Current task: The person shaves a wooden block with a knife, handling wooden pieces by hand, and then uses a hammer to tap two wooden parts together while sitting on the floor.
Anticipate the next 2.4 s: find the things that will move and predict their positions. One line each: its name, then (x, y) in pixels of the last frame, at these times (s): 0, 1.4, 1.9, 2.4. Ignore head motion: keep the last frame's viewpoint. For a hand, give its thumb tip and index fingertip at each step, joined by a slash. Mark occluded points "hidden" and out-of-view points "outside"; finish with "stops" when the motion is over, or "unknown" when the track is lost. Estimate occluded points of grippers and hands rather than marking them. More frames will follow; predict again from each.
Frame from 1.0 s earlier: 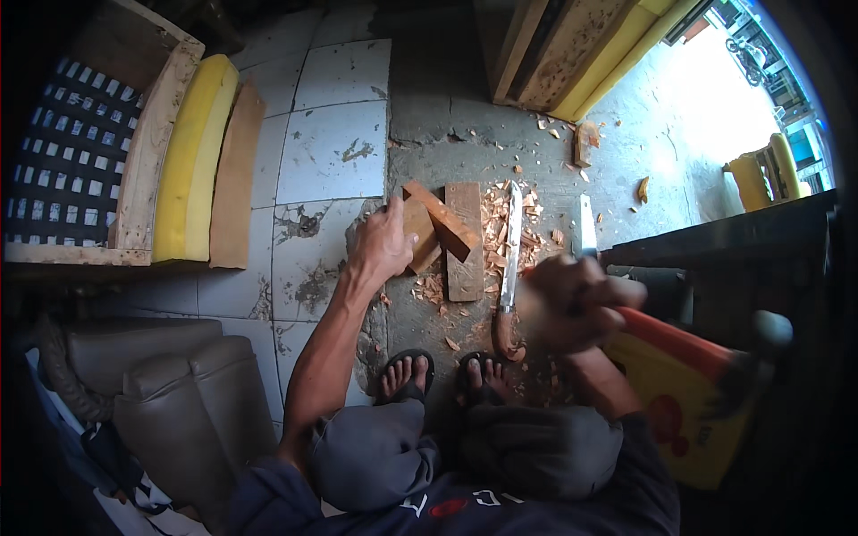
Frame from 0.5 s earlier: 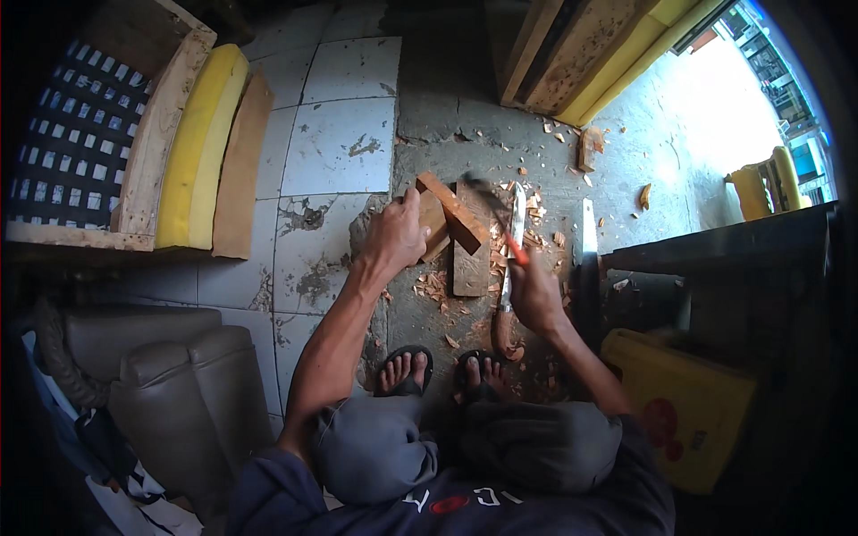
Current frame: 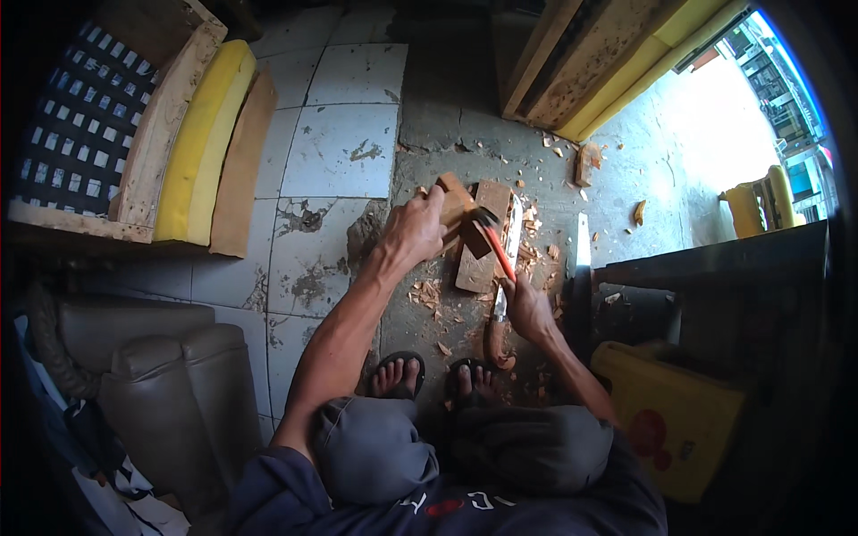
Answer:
claw hammer with orange handle: (496, 245) (532, 235) (526, 248) (537, 304)
joined wooden blocks: (456, 214) (496, 202) (493, 204) (400, 225)
left hand: (439, 230)/(431, 204) (476, 210)/(470, 187) (469, 208)/(468, 189) (372, 235)/(349, 224)
right hand: (528, 272)/(531, 279) (544, 264)/(547, 264) (515, 279)/(521, 267) (498, 338)/(519, 332)

